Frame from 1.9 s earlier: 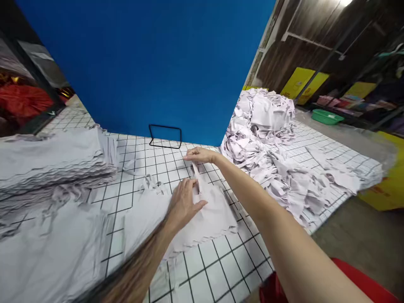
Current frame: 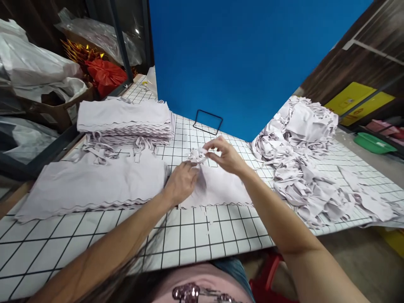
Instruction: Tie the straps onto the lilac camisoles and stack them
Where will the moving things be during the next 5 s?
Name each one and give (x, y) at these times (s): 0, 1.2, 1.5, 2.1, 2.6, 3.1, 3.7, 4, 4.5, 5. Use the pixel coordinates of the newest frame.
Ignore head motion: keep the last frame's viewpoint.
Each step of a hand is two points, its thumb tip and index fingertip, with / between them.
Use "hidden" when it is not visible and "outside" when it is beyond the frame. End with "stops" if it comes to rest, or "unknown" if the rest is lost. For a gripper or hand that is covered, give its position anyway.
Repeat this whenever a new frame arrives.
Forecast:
lilac camisole: (213, 187) (228, 186) (225, 187) (230, 184) (244, 189) (240, 186) (220, 181) (217, 182) (216, 183) (214, 185)
left hand: (200, 175)/(202, 172) (198, 158)/(199, 160) (204, 166)/(202, 173) (203, 172)/(200, 176) (204, 174)/(202, 176) (208, 177)/(204, 174) (206, 176)/(202, 181) (207, 176)/(203, 182) (206, 176)/(203, 181) (206, 177)/(207, 180)
right hand: (206, 152)/(206, 151) (201, 185)/(203, 186) (202, 173)/(205, 176) (204, 169)/(202, 165) (206, 174)/(207, 175) (214, 164)/(214, 166) (208, 172)/(208, 173) (208, 172)/(208, 173) (207, 173)/(208, 174) (210, 173)/(211, 178)

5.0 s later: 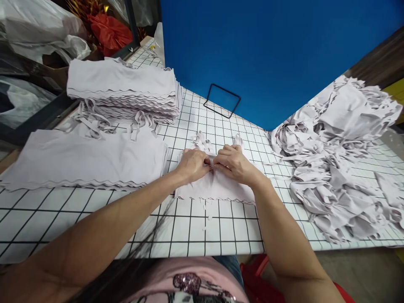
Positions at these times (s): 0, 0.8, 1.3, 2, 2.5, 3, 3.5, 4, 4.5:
lilac camisole: (217, 184) (231, 186) (251, 187) (259, 203) stops
lilac camisole: hidden hidden hidden (331, 202) (300, 203) (218, 205) (222, 210) (238, 227) (227, 230)
left hand: (210, 166)/(210, 170) (205, 172)/(210, 153) (204, 164)/(204, 144) (209, 165)/(209, 155) (283, 207)/(264, 201) (212, 180)/(203, 178) (203, 187)/(201, 175) (213, 211)/(207, 199) (179, 227)/(181, 215)
right hand: (215, 163)/(216, 169) (193, 127)/(201, 128) (236, 171)/(234, 155) (300, 190)/(303, 190) outside/(381, 151) (238, 187)/(243, 177) (258, 189)/(256, 193) (300, 208)/(292, 210) (280, 247)/(270, 241)

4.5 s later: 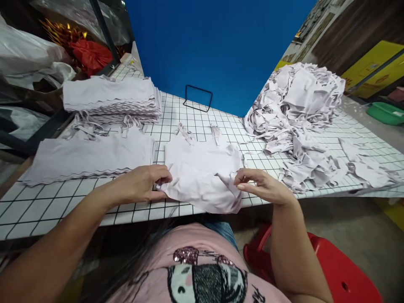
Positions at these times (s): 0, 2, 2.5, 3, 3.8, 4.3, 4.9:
lilac camisole: (203, 187) (187, 176) (195, 176) (195, 168) (160, 79) (205, 78) (216, 17)
right hand: (239, 189)/(236, 189) (223, 167)/(225, 169) (222, 161)/(220, 156) (208, 169)/(202, 148) (227, 128)/(226, 132) (279, 51)/(276, 65) (275, 7)/outside

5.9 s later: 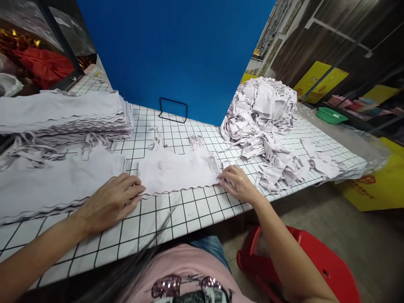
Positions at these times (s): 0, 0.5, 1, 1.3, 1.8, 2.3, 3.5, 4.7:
left hand: (138, 194)/(146, 190) (147, 177)/(147, 165) (140, 182)/(134, 179) (141, 186)/(138, 181) (138, 182)/(141, 182) (209, 161)/(208, 156) (207, 163)/(206, 151) (207, 151)/(206, 149)
right hand: (221, 181)/(217, 177) (207, 171)/(209, 158) (208, 171)/(209, 159) (207, 170)/(209, 159) (207, 171)/(209, 159) (198, 143)/(202, 146) (205, 155)/(210, 157) (206, 140)/(201, 142)

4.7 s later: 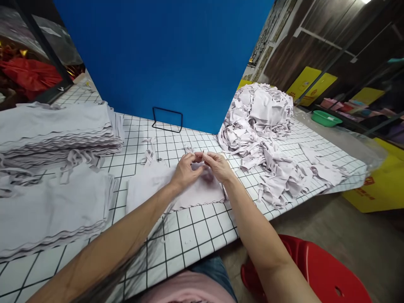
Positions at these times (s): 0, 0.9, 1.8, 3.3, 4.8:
left hand: (204, 165)/(203, 163) (197, 167)/(196, 172) (192, 179)/(188, 180) stops
right hand: (203, 155)/(197, 156) (197, 167)/(194, 164) (193, 173)/(194, 174) (193, 174)/(193, 175) (202, 144)/(205, 147)

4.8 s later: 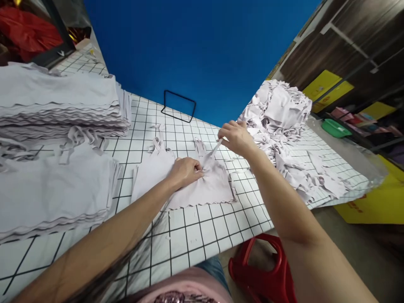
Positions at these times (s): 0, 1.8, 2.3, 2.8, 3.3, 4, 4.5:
lilac camisole: (185, 183) (178, 184) (175, 188) stops
left hand: (204, 174)/(200, 176) (175, 170)/(173, 155) (162, 152)/(172, 158) (174, 156)/(173, 163) (170, 152)/(171, 155) (168, 168)/(170, 170) (167, 168)/(168, 168)
right hand: (217, 139)/(220, 142) (150, 116)/(156, 125) (174, 151)/(165, 150) (180, 149)/(178, 143) (168, 159)/(173, 163) (169, 163)/(161, 162) (170, 164)/(171, 165)

